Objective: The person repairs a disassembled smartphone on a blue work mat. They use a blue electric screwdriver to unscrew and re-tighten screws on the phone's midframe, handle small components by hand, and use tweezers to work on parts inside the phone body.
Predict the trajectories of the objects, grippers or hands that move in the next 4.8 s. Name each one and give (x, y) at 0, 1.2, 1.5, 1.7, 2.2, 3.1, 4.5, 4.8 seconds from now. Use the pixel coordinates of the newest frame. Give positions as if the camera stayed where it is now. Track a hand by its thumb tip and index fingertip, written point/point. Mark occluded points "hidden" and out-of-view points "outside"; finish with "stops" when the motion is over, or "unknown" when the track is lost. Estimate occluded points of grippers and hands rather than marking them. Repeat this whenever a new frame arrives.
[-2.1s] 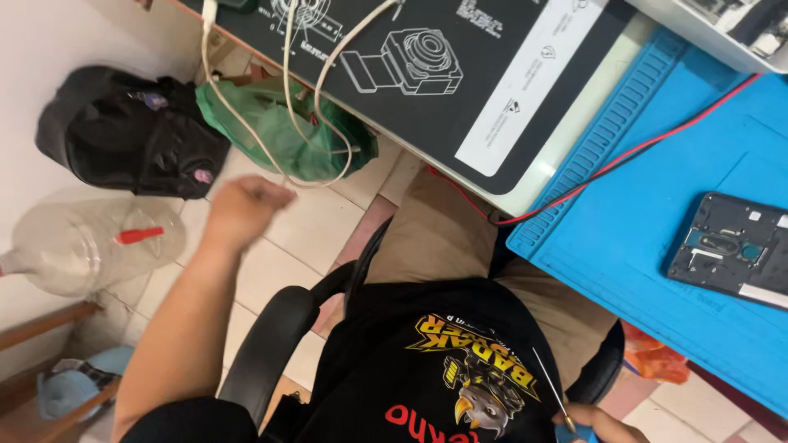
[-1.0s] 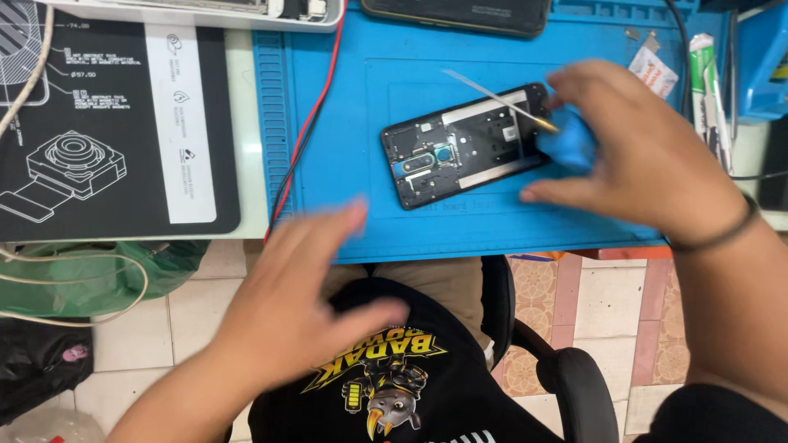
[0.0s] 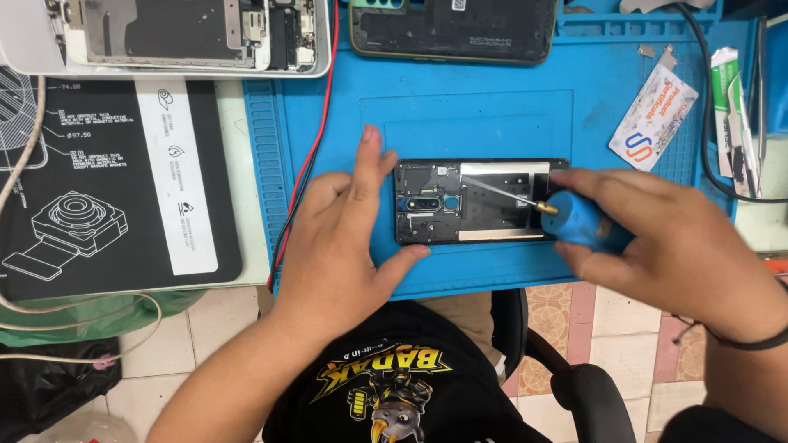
blue electric screwdriver: (576, 219) (542, 195) (544, 190) (546, 191) (549, 191) (548, 193) stops
left hand: (423, 257)/(364, 128) (444, 246)/(357, 137) (449, 245)/(364, 138) stops
right hand: (567, 257)/(556, 180) (550, 222)/(530, 164) (551, 221)/(533, 163) (553, 221)/(535, 161) (558, 222)/(538, 163) (558, 221)/(533, 162) (559, 226)/(533, 166) (555, 225)/(527, 167)

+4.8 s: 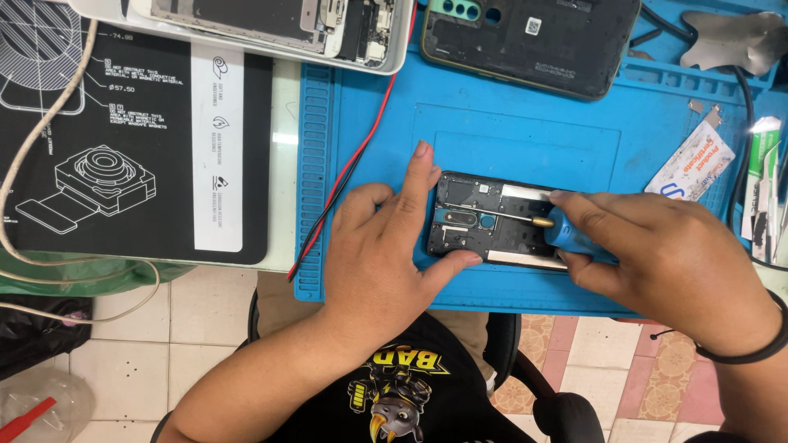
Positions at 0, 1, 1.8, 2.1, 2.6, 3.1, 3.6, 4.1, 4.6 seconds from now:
blue electric screwdriver: (570, 231) (565, 348) (570, 360) (588, 314) (544, 352) (458, 385) (451, 386) (458, 390) (487, 343)
left hand: (473, 264)/(422, 149) (430, 349)/(434, 324) (226, 349)/(228, 351) (53, 261)/(57, 293) (178, 341)/(190, 331) (373, 365)/(376, 359) (364, 375)/(359, 371) (338, 335)/(330, 338) (140, 277)/(139, 289)
right hand: (573, 260)/(557, 199) (562, 388)/(528, 330) (557, 370)/(535, 330) (581, 339)/(564, 301) (525, 366)/(522, 333) (434, 395)/(434, 368) (431, 397)/(430, 371) (441, 397)/(440, 367) (464, 354)/(464, 330)

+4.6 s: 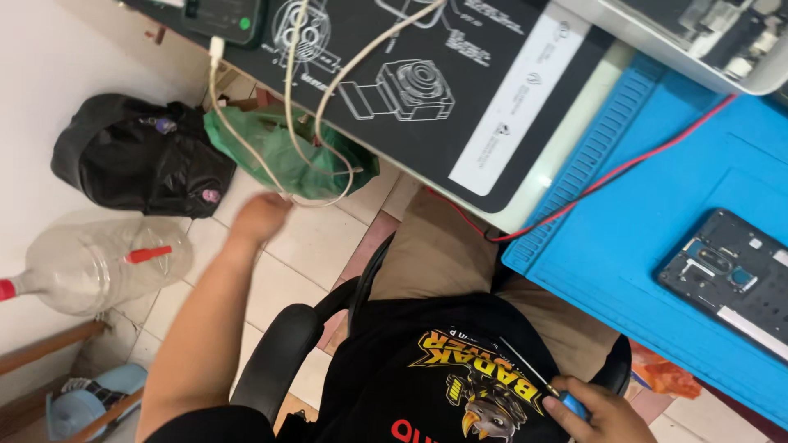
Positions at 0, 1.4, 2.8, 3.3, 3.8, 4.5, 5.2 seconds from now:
blue electric screwdriver: (571, 405) outside outside outside outside outside outside
black smartphone with exposed midframe: (749, 290) (711, 277) (733, 274) (709, 262) (710, 262) (709, 262) (723, 269)
left hand: (310, 187)/(299, 197) (679, 301)/(702, 229) (689, 383)/(721, 320) (691, 385)/(709, 305) (693, 384)/(711, 304) (690, 384)/(713, 305) (697, 378)/(762, 272)
right hand: (543, 401)/(549, 379) outside/(666, 405) outside/(708, 441) outside outside/(718, 434) outside/(714, 432) outside/(717, 418)

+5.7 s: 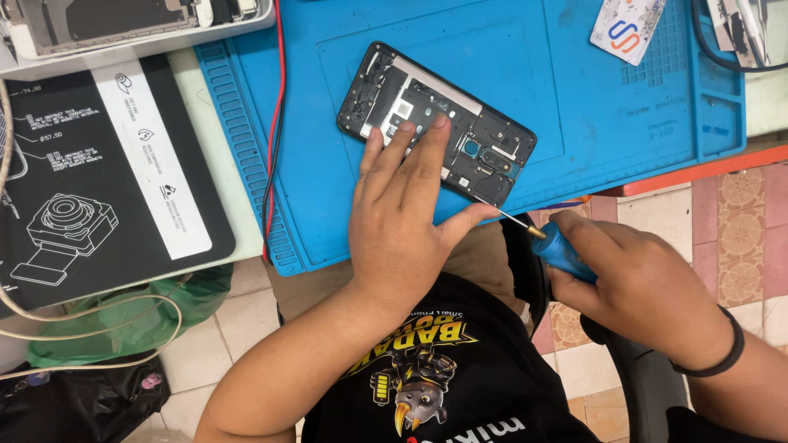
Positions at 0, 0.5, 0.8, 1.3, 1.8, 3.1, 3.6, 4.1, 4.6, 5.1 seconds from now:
blue electric screwdriver: (561, 251) (570, 254) (570, 255) (573, 254) (583, 262) (478, 354) (460, 349) (464, 363) (486, 327) (468, 350)
left hand: (499, 213)/(439, 119) (500, 215)/(442, 124) (502, 214)/(442, 125) (503, 215)/(442, 125) (497, 235)/(467, 163) (415, 362)/(418, 349) (410, 357)/(401, 363) (402, 377)/(398, 387) (425, 356)/(423, 360) (406, 372)/(399, 379)
right hand: (552, 278)/(561, 215) (567, 277)/(566, 219) (563, 280)/(565, 217) (568, 276)/(569, 218) (574, 284)/(579, 233) (462, 365)/(473, 357) (452, 357)/(462, 352) (459, 374)/(467, 366) (499, 335)/(491, 325) (479, 358)/(471, 350)

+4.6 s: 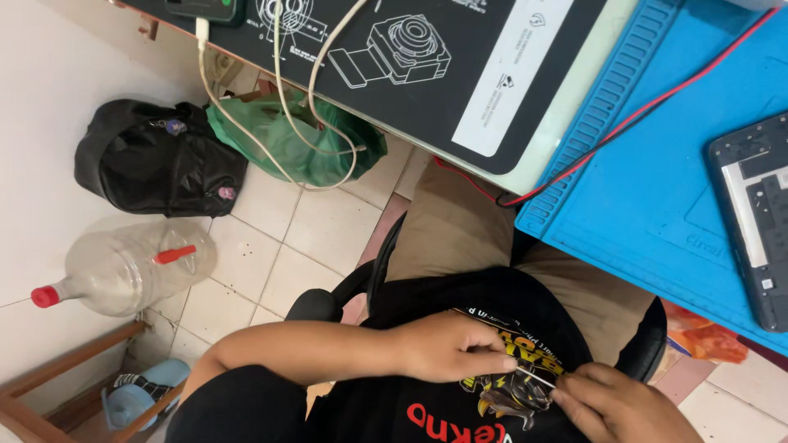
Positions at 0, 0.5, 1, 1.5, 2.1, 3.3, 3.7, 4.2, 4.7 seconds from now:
blue electric screwdriver: (564, 393) (538, 398) (535, 404) (539, 382) (521, 353) (561, 359) (594, 373) (579, 358) (581, 390)
left hand: (506, 372)/(493, 371) (481, 371)/(467, 369) (473, 374)/(462, 374) (483, 367)/(483, 353) (460, 342)/(452, 329) (444, 263)/(444, 253) (331, 196)/(332, 192) (261, 103)/(240, 90) (400, 297)/(407, 266)
right hand: (557, 404)/(554, 389) (533, 409)/(526, 395) (531, 417)/(523, 401) (537, 393)/(532, 380) (519, 360)/(513, 343) (550, 350)/(549, 350) (564, 330)/(559, 336) (556, 319)/(547, 314) (557, 399)/(559, 333)

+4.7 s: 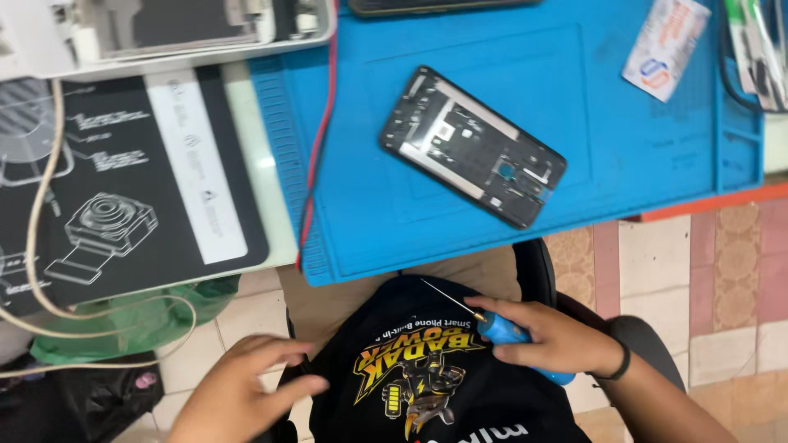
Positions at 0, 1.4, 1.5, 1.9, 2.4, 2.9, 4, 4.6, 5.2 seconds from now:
blue electric screwdriver: (507, 332) (536, 317) (539, 315) (536, 315) (531, 314) (527, 316) (533, 303) stops
black smartphone with exposed midframe: (474, 148) (447, 167) stops
left hand: (316, 382)/(309, 349) (503, 303)/(553, 227) (501, 300)/(555, 226) (498, 299)/(546, 231) (498, 294)/(547, 231) (494, 287)/(540, 226) (494, 282)/(544, 220) (492, 279)/(537, 218) (493, 278)/(534, 217)
right hand: (495, 356)/(466, 300) (528, 320)/(512, 293) (528, 318)/(514, 288) (530, 339)/(519, 272) (525, 334)/(512, 276) (520, 333)/(512, 275) (522, 313)/(512, 264) (517, 312)/(506, 262) (518, 314)/(504, 262)

